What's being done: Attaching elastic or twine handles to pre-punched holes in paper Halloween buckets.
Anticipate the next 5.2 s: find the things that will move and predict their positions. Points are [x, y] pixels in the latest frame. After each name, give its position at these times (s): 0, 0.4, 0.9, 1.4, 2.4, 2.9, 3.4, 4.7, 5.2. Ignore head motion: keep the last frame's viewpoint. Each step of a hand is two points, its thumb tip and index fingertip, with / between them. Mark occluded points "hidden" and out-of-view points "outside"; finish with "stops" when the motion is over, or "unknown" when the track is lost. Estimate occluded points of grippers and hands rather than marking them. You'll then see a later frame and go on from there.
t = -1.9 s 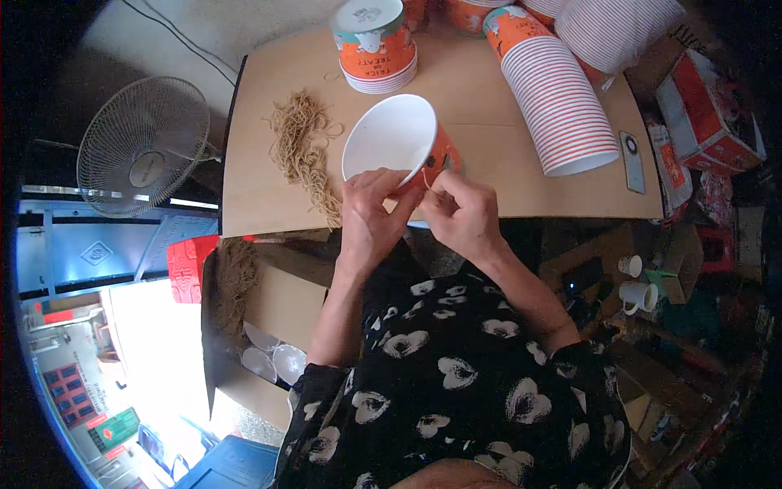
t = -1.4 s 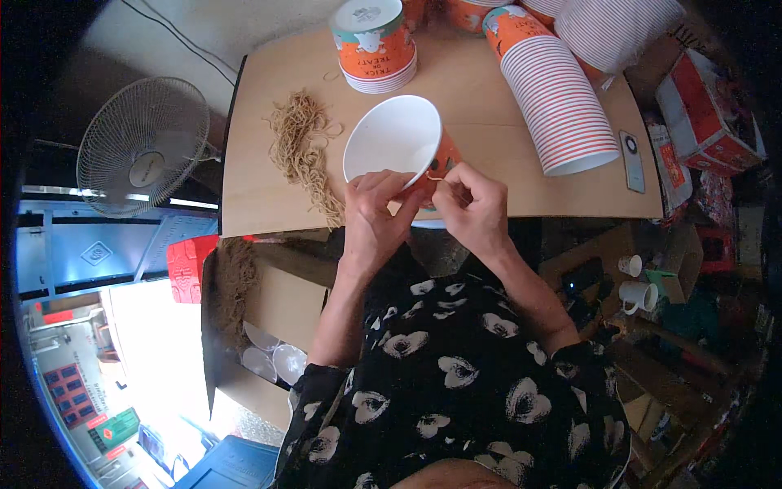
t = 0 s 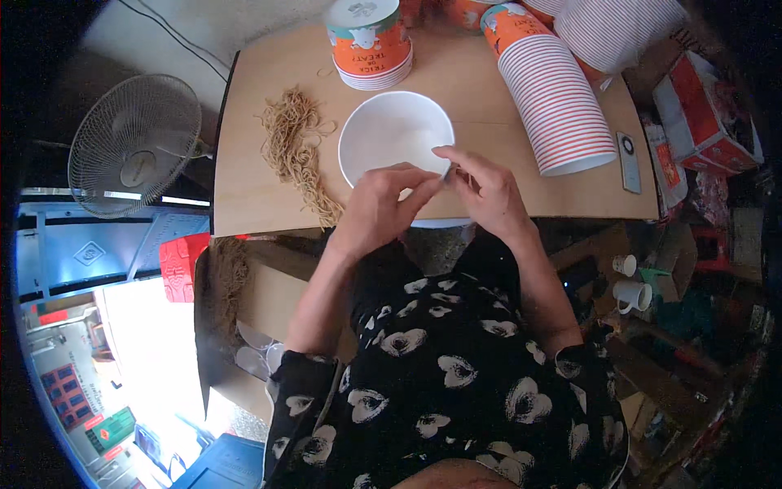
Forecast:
piece of tan twine: [447, 175] [444, 164] [430, 160] [449, 168] [491, 153] [483, 156] [487, 161] [466, 172] [466, 154]
left hand: [433, 186]/[434, 176] [434, 174]/[435, 168] [420, 159]/[419, 155] [442, 186]/[434, 170] [471, 152]/[465, 176] [469, 150]/[464, 176] [469, 152]/[474, 177] [460, 180]/[456, 162] [453, 175]/[450, 166]
right hand: [455, 175]/[441, 149] [453, 175]/[444, 155] [461, 184]/[453, 152] [466, 161]/[459, 154] [515, 151]/[510, 147] [515, 149]/[499, 148] [511, 159]/[507, 161] [468, 165]/[470, 169] [475, 160]/[469, 161]

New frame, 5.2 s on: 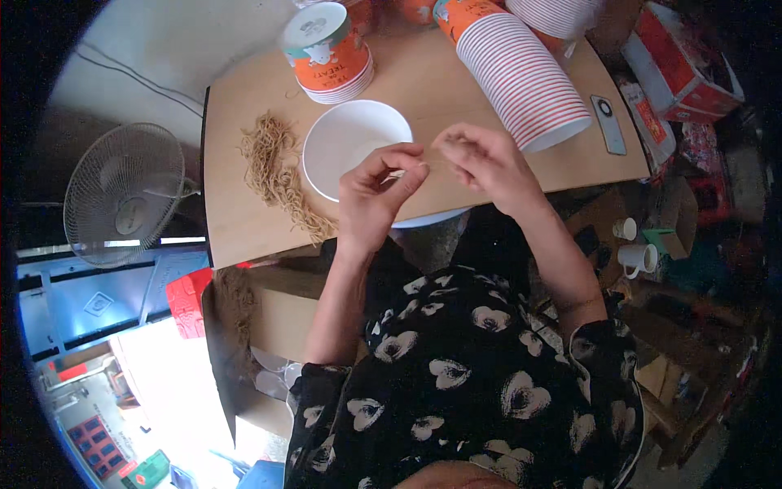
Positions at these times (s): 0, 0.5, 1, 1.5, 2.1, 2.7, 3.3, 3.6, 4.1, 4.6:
piece of tan twine: [434, 147] [434, 157] [437, 157] [443, 165] [441, 167] [436, 169] stops
left hand: [424, 170]/[420, 162] [421, 165]/[423, 157] [426, 166]/[430, 163] [437, 180]/[435, 170] [433, 177]/[435, 172] [427, 173]/[431, 170] stops
right hand: [444, 151]/[438, 153] [436, 179]/[442, 162] [446, 178]/[448, 167] [450, 167]/[451, 171] [449, 164]/[451, 175] [443, 172]/[440, 166] [449, 165]/[444, 167] [441, 175]/[440, 175] [444, 181]/[445, 182] [440, 172]/[439, 176]

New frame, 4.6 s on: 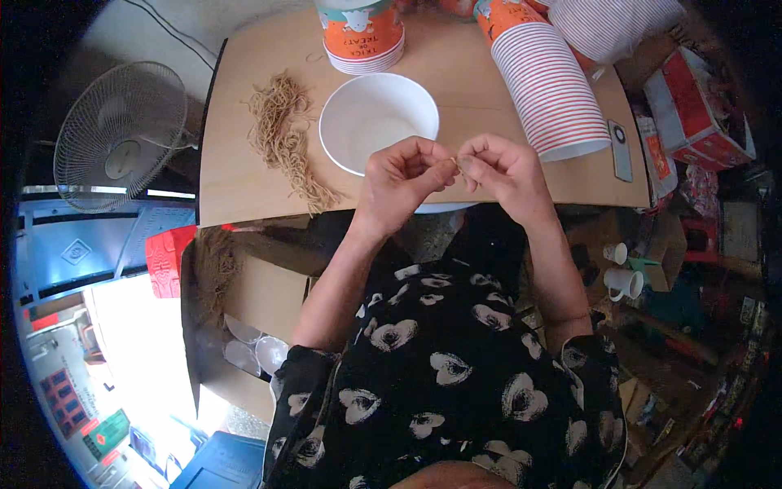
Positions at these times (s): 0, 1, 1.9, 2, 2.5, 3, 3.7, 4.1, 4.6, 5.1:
orange Halloween paper bucket with white interior: [379, 123] [379, 123] [379, 123] [379, 123] [379, 123] [371, 105] [392, 101] stops
piece of tan twine: [456, 160] [456, 164] [502, 173] [510, 172] [531, 164] [513, 108] [487, 129] [451, 179] [448, 207] [389, 36]
left hand: [449, 165]/[450, 160] [441, 172]/[449, 134] [463, 176]/[463, 166] [450, 169]/[451, 163] [413, 172]/[402, 153] [401, 153]/[394, 147] [465, 196]/[466, 190] [455, 217]/[455, 210] [441, 211]/[438, 206] [361, 144]/[365, 128]
right hand: [463, 161]/[461, 165] [471, 154]/[466, 159] [532, 180]/[538, 187] [564, 189]/[564, 190] [651, 186]/[641, 188] [627, 169]/[617, 164] [518, 144]/[504, 147] [454, 191]/[447, 169] [457, 211]/[461, 210] [419, 34]/[410, 25]

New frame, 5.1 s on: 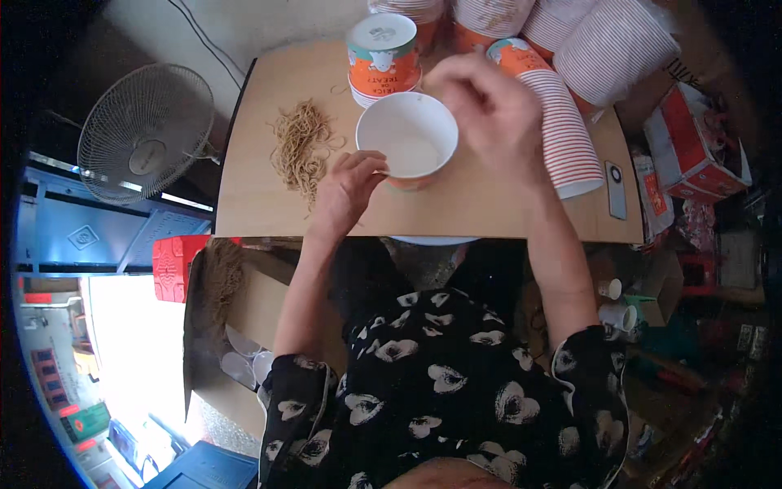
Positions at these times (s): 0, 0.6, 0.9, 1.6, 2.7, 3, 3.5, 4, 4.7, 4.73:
orange Halloween paper bucket with white interior: [407, 139] [391, 147] [393, 147] [395, 149] [413, 155] [412, 157] [413, 169] stops
piece of tan twine: [418, 86] [420, 135] [425, 133] [428, 129] [445, 138] [428, 149] [415, 168] [415, 156] [428, 187] [428, 189]
left hand: [380, 175]/[385, 161] [384, 165]/[387, 163] [389, 165]/[392, 164] [407, 180]/[408, 179] [397, 179]/[395, 180] [404, 155]/[407, 156] [420, 157]/[431, 170] [423, 159]/[431, 132] [411, 169]/[426, 177] [412, 170]/[426, 179]
right hand: [442, 86]/[436, 77] [405, 172]/[412, 167] [409, 172]/[416, 169] [417, 185]/[424, 182] [445, 195]/[438, 179] [433, 205]/[426, 186] [433, 137]/[430, 130] [430, 177]/[422, 166] [441, 185]/[440, 189] [440, 189]/[439, 193]

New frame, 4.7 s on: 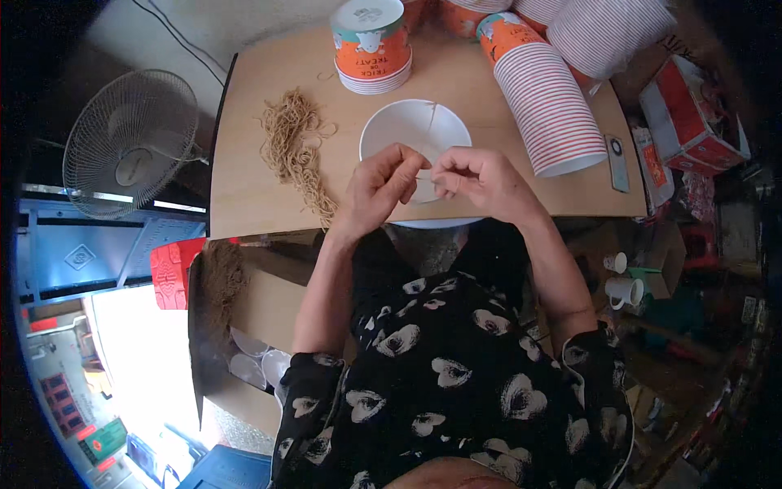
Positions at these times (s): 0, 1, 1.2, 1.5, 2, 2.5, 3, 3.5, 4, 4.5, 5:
piece of tan twine: [429, 171] [433, 146] [430, 146] [430, 147] [424, 150] [422, 146] [420, 152] [424, 152] [441, 146] [440, 152] [433, 159]
left hand: [411, 152]/[426, 161] [413, 160]/[417, 168] [414, 152]/[420, 158] [417, 151]/[420, 154] [409, 157]/[410, 150] [412, 161]/[414, 152] [410, 161]/[412, 151] [414, 163]/[413, 156] [412, 157]/[414, 150] [417, 162]/[419, 158] [421, 168]/[422, 161]
right hand: [442, 170]/[440, 174] [450, 138]/[446, 141] [447, 140]/[444, 141] [445, 139]/[440, 140] [441, 141]/[437, 145] [428, 139]/[423, 144] [423, 146]/[422, 153] [428, 147]/[424, 152] [443, 173]/[442, 162] [432, 172]/[436, 161] [436, 172]/[435, 166]

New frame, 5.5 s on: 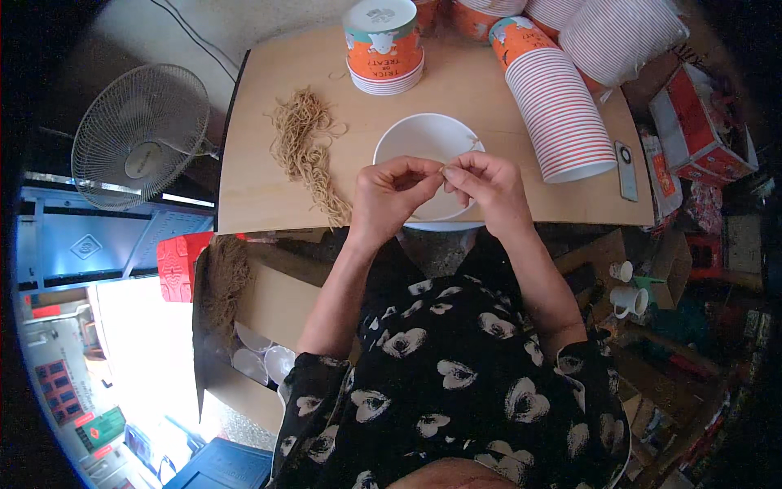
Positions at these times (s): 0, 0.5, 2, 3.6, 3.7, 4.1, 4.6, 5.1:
piece of tan twine: [445, 169] [449, 165] [444, 177] [451, 147] [450, 147] [459, 145] [497, 139] [505, 137]
left hand: [436, 177]/[438, 170] [433, 171]/[436, 167] [437, 179]/[432, 176] [434, 159]/[436, 133] [433, 160]/[436, 134] [451, 153]/[453, 143] [404, 177]/[404, 172] [414, 214]/[438, 198]
right hand: [449, 170]/[445, 175] [466, 159]/[457, 152] [450, 174]/[450, 176] [465, 139]/[461, 140] [466, 138]/[462, 139] [464, 139]/[462, 134] [518, 136]/[513, 127] [534, 134]/[527, 128]

